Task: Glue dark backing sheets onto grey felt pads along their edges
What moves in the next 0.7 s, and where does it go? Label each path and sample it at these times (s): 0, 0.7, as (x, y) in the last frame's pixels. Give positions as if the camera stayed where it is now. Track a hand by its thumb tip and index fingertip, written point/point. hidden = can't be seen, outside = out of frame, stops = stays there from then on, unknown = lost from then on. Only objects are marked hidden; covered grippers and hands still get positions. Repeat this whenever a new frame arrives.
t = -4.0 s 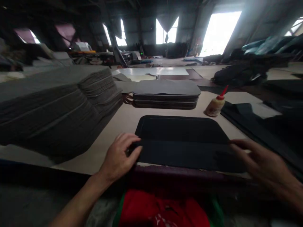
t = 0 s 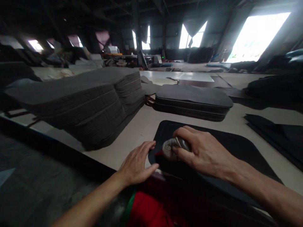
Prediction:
left hand: (155, 165)/(156, 144) (155, 164)/(158, 151)

